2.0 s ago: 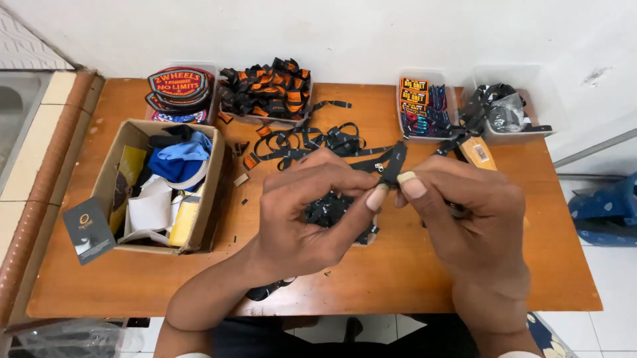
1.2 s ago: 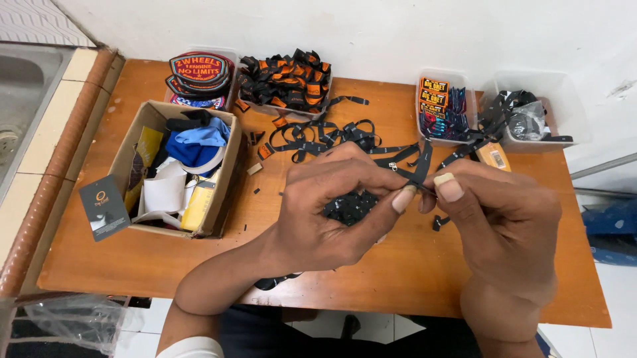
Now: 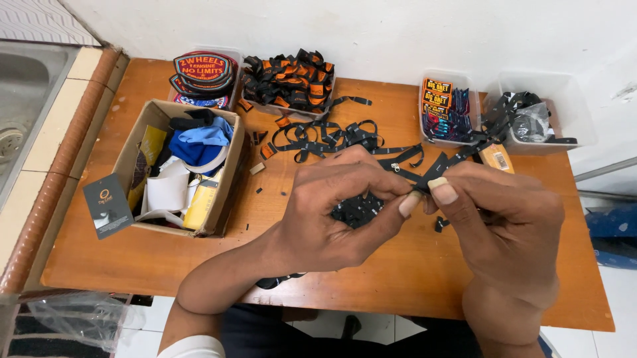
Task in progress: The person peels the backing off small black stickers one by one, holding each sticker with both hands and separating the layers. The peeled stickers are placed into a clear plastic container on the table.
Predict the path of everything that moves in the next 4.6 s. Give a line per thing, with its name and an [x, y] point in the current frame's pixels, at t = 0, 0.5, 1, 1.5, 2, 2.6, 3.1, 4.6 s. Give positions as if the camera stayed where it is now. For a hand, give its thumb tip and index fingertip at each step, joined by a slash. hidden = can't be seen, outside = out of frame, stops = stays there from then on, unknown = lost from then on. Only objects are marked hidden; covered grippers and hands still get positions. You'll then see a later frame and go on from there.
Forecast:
black size-label ribbon: [430, 176] [422, 187] [415, 180] [388, 167] [377, 139] [374, 157] [390, 173] [414, 192]
black-bladed thread snips: [483, 213] [486, 211] [462, 188] [432, 153] [415, 121] [427, 146] [447, 158] [511, 182]
left hand: [412, 197]/[409, 195] [413, 198]/[412, 194] [415, 194]/[414, 175] [494, 297]/[493, 276] outside/[494, 313] outside/[448, 264] outside [383, 203]/[392, 217]
right hand: [441, 180]/[437, 213] [444, 176]/[439, 212] [430, 178]/[432, 184] [400, 143]/[407, 165] [386, 122]/[388, 134] [395, 136]/[401, 173] [409, 149]/[416, 179] [446, 181]/[454, 145]

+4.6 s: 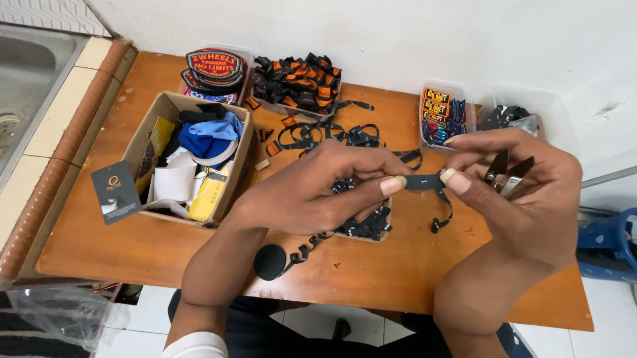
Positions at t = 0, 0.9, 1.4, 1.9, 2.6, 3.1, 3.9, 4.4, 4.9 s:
black size-label ribbon: [422, 182] [437, 165] [435, 153] [441, 159] [443, 163] [441, 162] [437, 167] [429, 168] [428, 171]
black-bladed thread snips: [508, 177] [502, 153] [463, 175] [451, 177] [496, 202] [495, 201] [493, 202] [478, 168] [473, 185]
left hand: [399, 186]/[404, 201] [415, 183]/[420, 174] [415, 175]/[419, 157] [422, 177]/[427, 168] [424, 178]/[426, 174] [423, 178]/[426, 173] [421, 180]/[422, 175] [421, 175]/[421, 168] [426, 182]/[433, 155]
right hand: [449, 175]/[458, 142] [505, 155]/[480, 135] [477, 160]/[453, 152] [468, 164]/[454, 200] [460, 162]/[448, 200] [457, 162]/[449, 201] [453, 162]/[446, 201] [505, 147]/[471, 154] [443, 173]/[448, 175]

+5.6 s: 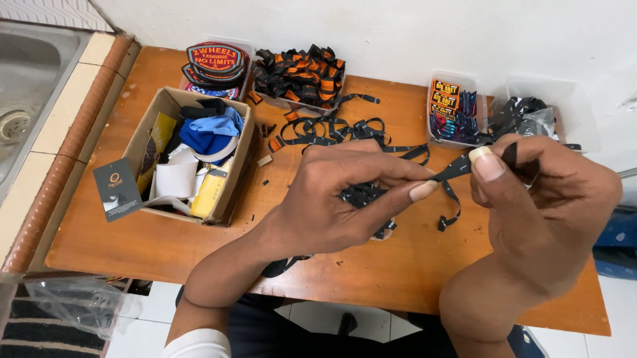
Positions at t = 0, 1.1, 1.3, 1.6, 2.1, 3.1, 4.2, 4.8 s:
black size-label ribbon: [454, 169] [438, 148] [442, 151] [439, 153] [440, 154] [440, 158] [440, 159] [430, 169]
black-bladed thread snips: [520, 165] [452, 171] [449, 172] [443, 177] [445, 174] [498, 201] stops
left hand: [424, 190]/[429, 176] [413, 172]/[415, 161] [415, 178]/[419, 164] [416, 176]/[416, 166] stops
right hand: [484, 153]/[495, 183] [469, 169]/[443, 164] [465, 166]/[450, 190] [459, 172]/[444, 195] [462, 164]/[447, 195] [458, 160]/[452, 203] stops

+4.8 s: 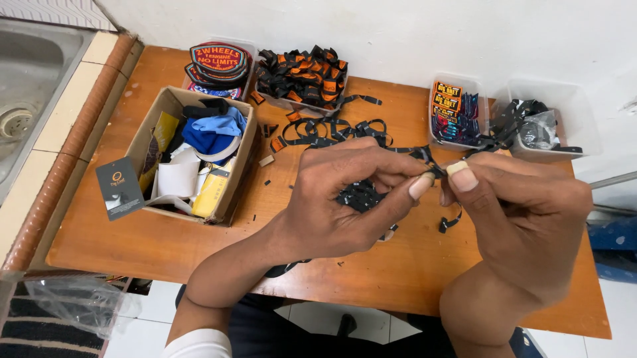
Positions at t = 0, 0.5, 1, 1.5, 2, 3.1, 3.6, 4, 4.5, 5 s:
black-bladed thread snips: [503, 204] [506, 206] [503, 206] [503, 206] [502, 205] [495, 204] [503, 207] [501, 206] [450, 176] [502, 205]
right hand: [462, 164]/[456, 205] [464, 165]/[461, 210] [461, 166]/[454, 206] [462, 167]/[457, 207] [459, 165]/[455, 204] [453, 171]/[442, 204] [459, 168]/[456, 209] [456, 167]/[455, 208] [467, 170]/[451, 196] [458, 166]/[455, 207]

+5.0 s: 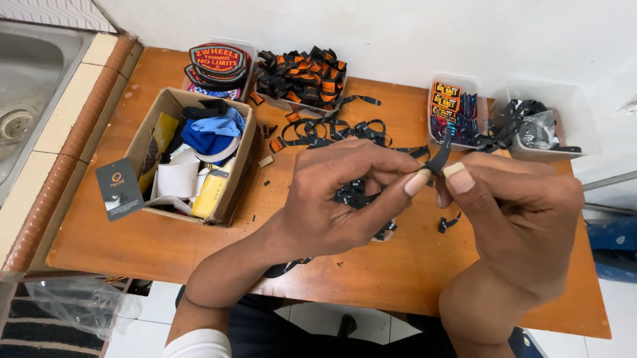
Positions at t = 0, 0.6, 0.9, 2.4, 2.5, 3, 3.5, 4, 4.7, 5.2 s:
black size-label ribbon: [438, 160] [437, 163] [433, 165] [427, 170] [427, 171] [435, 175] [428, 185] [425, 168] [430, 167] [431, 166]
black-bladed thread snips: [500, 205] [498, 206] [498, 206] [482, 189] [483, 190] [490, 179] [487, 174] [450, 172] [440, 171] [439, 170]
left hand: [419, 178]/[420, 174] [418, 179]/[416, 177] [417, 180]/[417, 180] [421, 184]/[424, 174] [418, 187]/[423, 172] [424, 186]/[421, 178] [420, 190]/[415, 193] [414, 176]/[414, 170] [416, 177]/[419, 167] [417, 174]/[417, 165]
right hand: [456, 166]/[453, 208] [453, 166]/[449, 207] [452, 167]/[451, 207] [440, 168]/[442, 159] [441, 170]/[446, 165] [450, 160]/[455, 175] [452, 160]/[461, 173] [466, 164]/[436, 160] [454, 162]/[444, 198] [455, 158]/[447, 201]

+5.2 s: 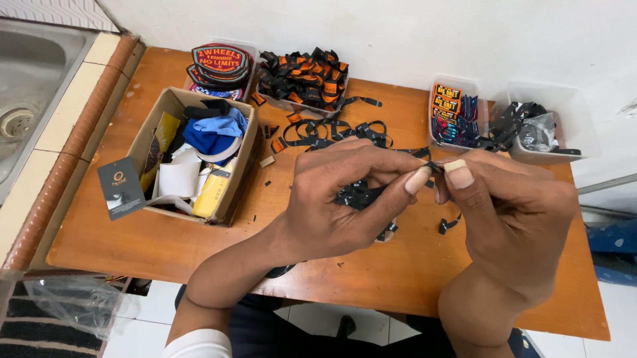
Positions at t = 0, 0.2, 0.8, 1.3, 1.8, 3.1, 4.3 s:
black size-label ribbon: [434, 167] [433, 167] [432, 169] [432, 170] [434, 170] [431, 175] [447, 148]
black-bladed thread snips: [441, 171] [440, 170] [438, 172] [437, 177] [484, 175] [489, 194] [460, 180]
left hand: [419, 176]/[420, 166] [419, 175]/[419, 169] [419, 178]/[421, 170] [422, 179]/[422, 175] [420, 178]/[422, 167] [422, 181]/[441, 141] [414, 180]/[418, 160]
right hand: [458, 160]/[449, 202] [457, 158]/[447, 202] [453, 159]/[445, 201] [454, 161]/[437, 197] [524, 150]/[470, 113] [448, 170]/[450, 168] [482, 171]/[453, 166]

